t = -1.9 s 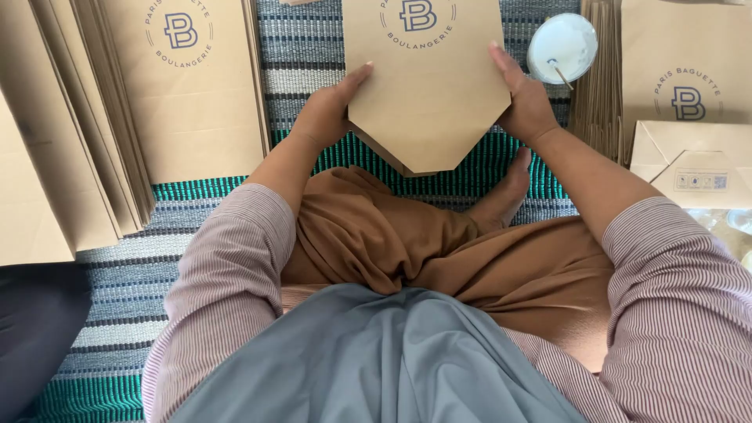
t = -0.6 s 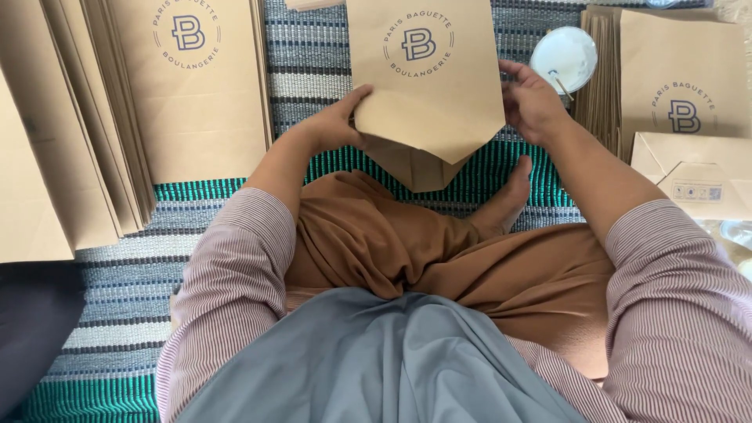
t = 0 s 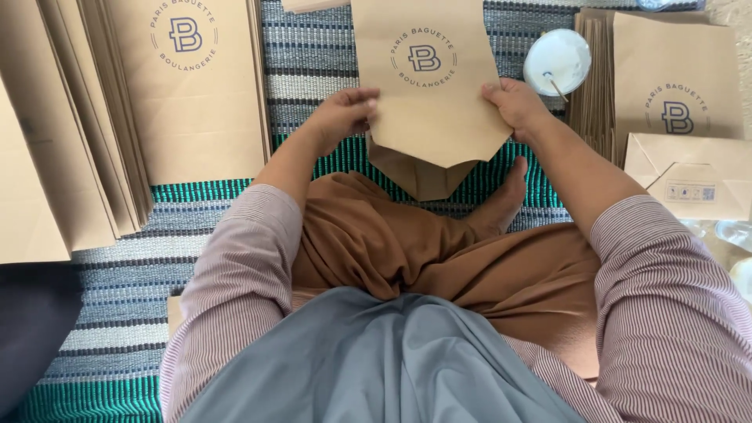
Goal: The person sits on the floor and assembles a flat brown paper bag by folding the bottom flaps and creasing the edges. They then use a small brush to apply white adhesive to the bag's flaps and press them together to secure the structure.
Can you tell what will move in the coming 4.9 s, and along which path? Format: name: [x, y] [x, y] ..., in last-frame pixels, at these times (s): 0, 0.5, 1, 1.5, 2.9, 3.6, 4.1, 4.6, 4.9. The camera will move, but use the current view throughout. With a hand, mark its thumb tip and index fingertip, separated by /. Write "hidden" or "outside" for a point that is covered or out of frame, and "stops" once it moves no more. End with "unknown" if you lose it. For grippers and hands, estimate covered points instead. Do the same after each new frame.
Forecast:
brown Paris Baguette paper bag: [428, 82] [422, 85] [422, 89] [430, 76] [427, 67] [426, 79] [421, 84] stops
left hand: [374, 106]/[380, 94] [368, 118]/[364, 83] [373, 106]/[379, 107] [376, 115]/[378, 80] [382, 92]/[356, 104] [428, 113]/[417, 105] [435, 122]/[432, 124] [438, 124]/[432, 119] [440, 125]/[437, 129]
right hand: [483, 83]/[478, 89] [464, 99]/[481, 82] [469, 93]/[463, 93] [492, 117]/[492, 88] [488, 105]/[489, 74] [437, 117]/[438, 106] [448, 119]/[446, 117] [450, 112]/[444, 111] [454, 113]/[449, 121]

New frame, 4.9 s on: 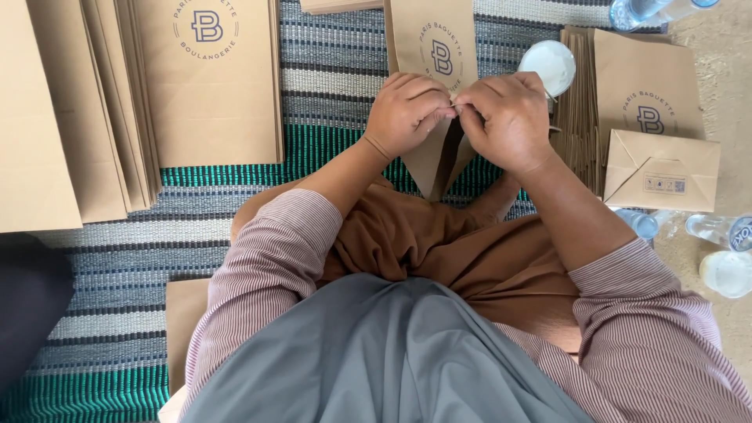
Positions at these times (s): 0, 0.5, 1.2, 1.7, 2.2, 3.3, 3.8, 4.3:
brown Paris Baguette paper bag: [437, 71] [441, 70] [443, 72] [447, 70] [432, 86] stops
left hand: [453, 106]/[449, 112] [453, 106]/[442, 108] [443, 104]/[430, 106] [395, 77]/[395, 85] [374, 132]/[375, 120] [368, 125]/[393, 101] [366, 133]/[397, 104] [373, 132]/[393, 111]
right hand: [466, 96]/[461, 104] [457, 91]/[458, 100] [448, 83]/[453, 102] [533, 93]/[528, 62] [488, 125]/[485, 113] [489, 140]/[470, 125] [489, 145]/[459, 122] [481, 156]/[463, 121]

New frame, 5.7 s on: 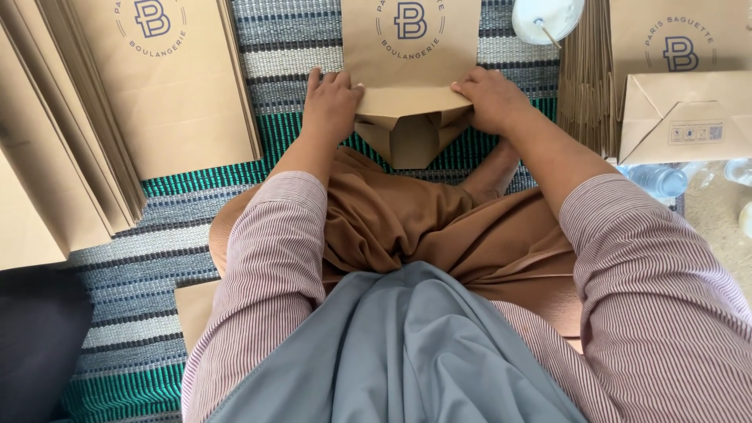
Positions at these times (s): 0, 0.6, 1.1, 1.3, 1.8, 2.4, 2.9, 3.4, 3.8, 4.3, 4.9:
left hand: [343, 109]/[360, 87] [354, 72]/[343, 73] [355, 75]/[342, 55] [355, 76]/[341, 54] [353, 74]/[345, 69] [354, 74]/[347, 74] [353, 91]/[332, 58] [356, 122]/[375, 107] [357, 104]/[368, 84] [362, 68]/[356, 28] [417, 109]/[423, 85]
right hand: [469, 113]/[451, 86] [460, 69]/[484, 62] [464, 75]/[480, 58] [461, 74]/[480, 58] [479, 67]/[477, 68] [479, 70]/[475, 66] [470, 89]/[467, 65] [466, 136]/[448, 112] [461, 122]/[452, 87] [461, 67]/[477, 53] [457, 62]/[475, 51]

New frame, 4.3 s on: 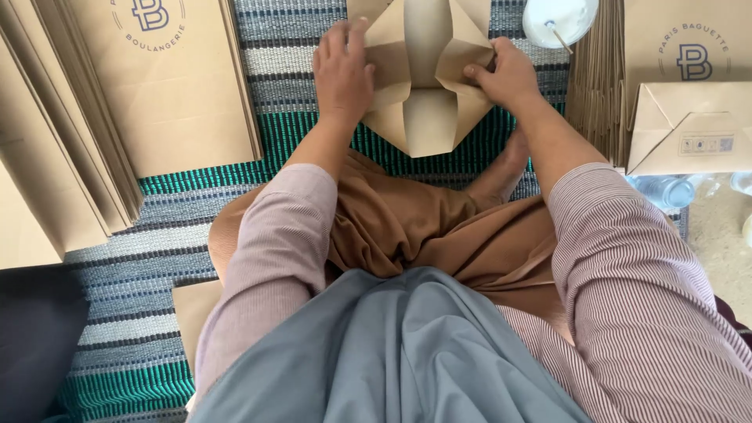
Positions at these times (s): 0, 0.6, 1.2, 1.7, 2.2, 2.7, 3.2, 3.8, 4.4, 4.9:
left hand: [367, 66]/[362, 24] [422, 110]/[429, 85] [367, 97]/[357, 101] [364, 103]/[364, 101] [360, 83]/[357, 102] [359, 85]/[355, 101] [358, 82]/[354, 98] [369, 83]/[351, 76] [360, 81]/[344, 71] [345, 95]/[336, 77]
right hand: [468, 67]/[485, 53] [465, 62]/[483, 50] [474, 77]/[495, 75] [469, 69]/[478, 81] [459, 84]/[473, 73] [462, 78]/[466, 70] [463, 74]/[471, 70] [464, 76]/[482, 50] [460, 73]/[484, 58] [461, 75]/[486, 60]

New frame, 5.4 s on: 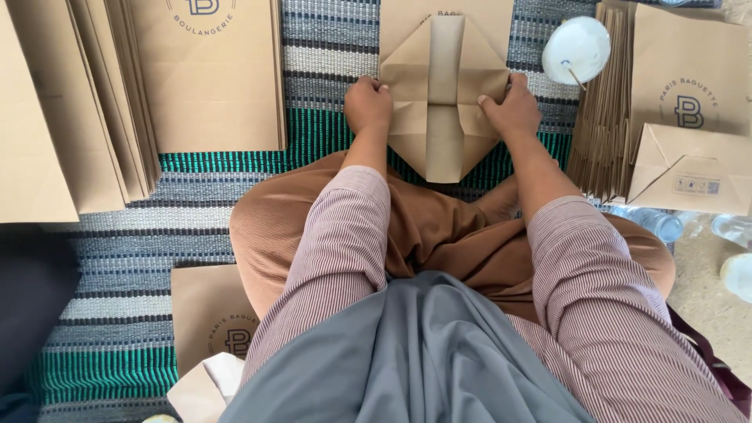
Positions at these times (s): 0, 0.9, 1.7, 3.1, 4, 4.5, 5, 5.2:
brown Paris Baguette paper bag: [444, 71] [441, 77] [445, 86] [447, 85] [446, 83] stops
left hand: [381, 88]/[381, 94] [436, 95]/[438, 65] [392, 133]/[410, 131] [401, 78]/[394, 50] [429, 125]/[436, 89] [434, 130]/[430, 90] [432, 114]/[423, 79] [431, 115]/[421, 79]
right hand: [484, 97]/[507, 84] [482, 96]/[503, 85] [504, 139]/[483, 110] [444, 125]/[451, 91] [430, 129]/[431, 107] [430, 132]/[432, 101] [437, 126]/[446, 94] [443, 121]/[467, 86]

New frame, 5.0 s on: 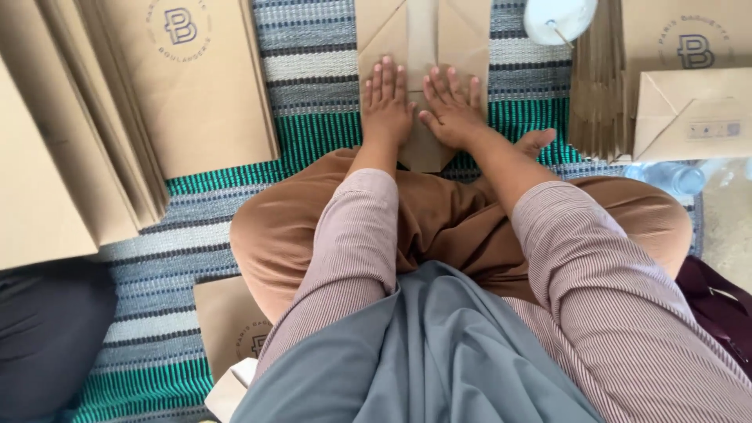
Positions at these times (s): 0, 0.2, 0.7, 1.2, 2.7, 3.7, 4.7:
brown Paris Baguette paper bag: [423, 61] [420, 62] [413, 63] [416, 58] stops
left hand: [413, 101]/[399, 66] [412, 102]/[397, 66] [434, 114]/[431, 82] [427, 106]/[432, 76] [427, 114]/[438, 68] [457, 112]/[472, 74] [454, 117]/[467, 76]
right hand: [418, 112]/[424, 77] [422, 106]/[444, 66] [427, 111]/[450, 69] [495, 72]/[491, 69] [454, 84]/[459, 55] [480, 65]/[479, 73] [487, 41]/[492, 50]

